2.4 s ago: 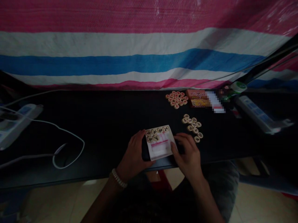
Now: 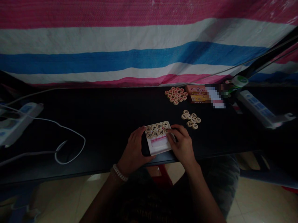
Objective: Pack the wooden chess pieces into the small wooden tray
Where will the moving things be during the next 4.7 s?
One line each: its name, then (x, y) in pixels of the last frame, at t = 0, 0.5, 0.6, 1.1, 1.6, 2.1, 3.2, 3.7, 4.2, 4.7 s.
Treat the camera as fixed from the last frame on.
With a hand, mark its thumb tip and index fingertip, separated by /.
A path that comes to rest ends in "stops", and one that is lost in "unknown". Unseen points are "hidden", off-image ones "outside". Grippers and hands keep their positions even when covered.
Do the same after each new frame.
round wooden chess piece, black character: (195, 126) (194, 128) (190, 129) (152, 142) stops
round wooden chess piece, black character: (189, 124) (189, 124) (189, 124) (189, 124) (189, 124) (160, 141) (157, 140) stops
round wooden chess piece, black character: (184, 116) (184, 116) (184, 116) (184, 116) (184, 116) (184, 116) (181, 127) (163, 138) stops
round wooden chess piece, black character: (189, 117) (189, 117) (189, 117) (189, 117) (189, 117) (189, 117) (189, 117) (189, 117) (188, 117) (176, 137)
right hand: (168, 134)/(165, 132) (191, 129)/(191, 128) (190, 131)/(190, 131) (152, 146)/(147, 142) (186, 129)/(187, 124) (162, 144)/(160, 140) (182, 130)/(181, 130) (164, 143)/(161, 138) (187, 124)/(186, 116) (175, 140)/(175, 134)

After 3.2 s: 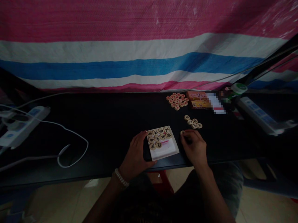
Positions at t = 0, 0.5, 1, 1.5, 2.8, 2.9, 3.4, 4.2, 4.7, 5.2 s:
round wooden chess piece, black character: (183, 133) (165, 143) stops
round wooden chess piece, black character: (190, 122) (190, 122) (190, 122) (178, 142) (171, 141) stops
round wooden chess piece, black character: (195, 126) (195, 126) (195, 126) (195, 126) (186, 137) (177, 145) (157, 153) (156, 154) stops
right hand: (184, 135)/(183, 136) (166, 148)/(163, 143) (189, 129)/(188, 122) (178, 145)/(177, 139) (186, 140)/(187, 137) (176, 147)/(177, 143) (158, 157)/(157, 155) (157, 159)/(157, 157) (157, 165)/(156, 159) (195, 127)/(196, 125)

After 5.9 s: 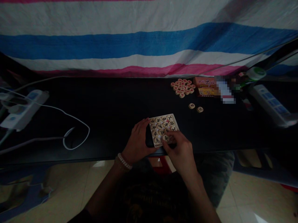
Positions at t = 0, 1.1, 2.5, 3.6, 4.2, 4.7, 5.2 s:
round wooden chess piece, black character: (192, 106) (192, 106) (175, 137) (171, 138) stops
right hand: (165, 140)/(165, 136) (163, 145)/(164, 138) (173, 140)/(174, 137) (171, 142)/(171, 137) (166, 148)/(164, 143) (158, 151)/(156, 144) (197, 114)/(198, 107)

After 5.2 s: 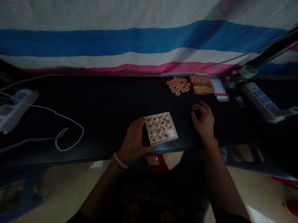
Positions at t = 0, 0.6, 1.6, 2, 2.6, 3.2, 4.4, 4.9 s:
round wooden chess piece, black character: (195, 108) (174, 133) stops
right hand: (193, 111)/(194, 105) (173, 137)/(172, 132) (174, 139)/(173, 130) (174, 140)/(173, 131) (173, 138)/(172, 132) (174, 136)/(172, 135) (169, 141)/(169, 139) (169, 141)/(169, 139)

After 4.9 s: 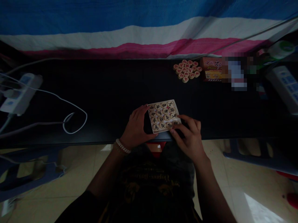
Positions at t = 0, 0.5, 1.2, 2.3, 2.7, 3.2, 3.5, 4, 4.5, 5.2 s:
small square wooden tray: (164, 116) (164, 116) (164, 116) (164, 116) (164, 116) (164, 116) (164, 116) (165, 115) (167, 109) (164, 106)
round wooden chess piece, black character: (176, 123) (176, 122) (177, 122) hidden hidden (175, 123) (175, 122) (172, 117) stops
round wooden chess piece, red character: (185, 79) (185, 79) (185, 79) (185, 79) (185, 79) (185, 79) (185, 79) (186, 78) (179, 91) (149, 91)
left hand: (156, 134)/(152, 106) (156, 133)/(152, 106) (157, 133)/(152, 107) (158, 134)/(152, 108) (157, 133)/(152, 107) (156, 134)/(152, 108) (156, 134)/(152, 107) (155, 131)/(151, 104) (156, 127)/(152, 96) (152, 125)/(157, 91)
right hand: (172, 130)/(172, 128) (176, 131)/(175, 127) (168, 133)/(168, 128) (158, 137)/(160, 128) (160, 135)/(163, 126) (169, 132)/(173, 123) (174, 129)/(178, 121) (184, 88)/(185, 81) (178, 93)/(178, 92) (177, 88)/(177, 82)

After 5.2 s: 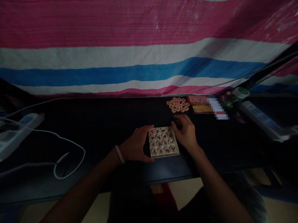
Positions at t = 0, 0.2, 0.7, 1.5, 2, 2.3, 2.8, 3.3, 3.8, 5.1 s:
round wooden chess piece, red character: (174, 110) (174, 110) (160, 128) (153, 128) stops
round wooden chess piece, red character: (183, 110) (183, 110) (183, 110) (176, 116) (160, 127) stops
round wooden chess piece, red character: hidden hidden (182, 109) (182, 109) (182, 109) (182, 109) (182, 110) (168, 126) (165, 127) (165, 126)
round wooden chess piece, red character: hidden hidden (186, 108) (186, 108) (186, 108) (186, 108) (186, 108) (186, 108) (186, 108) (148, 134)
right hand: (172, 123)/(171, 118) (172, 115)/(173, 109) (160, 130)/(159, 129) (174, 117)/(173, 117) (160, 130)/(159, 129) (161, 132)/(158, 130) (180, 114)/(181, 109) (168, 128)/(168, 127) (165, 130)/(165, 127) (149, 140)/(146, 138)

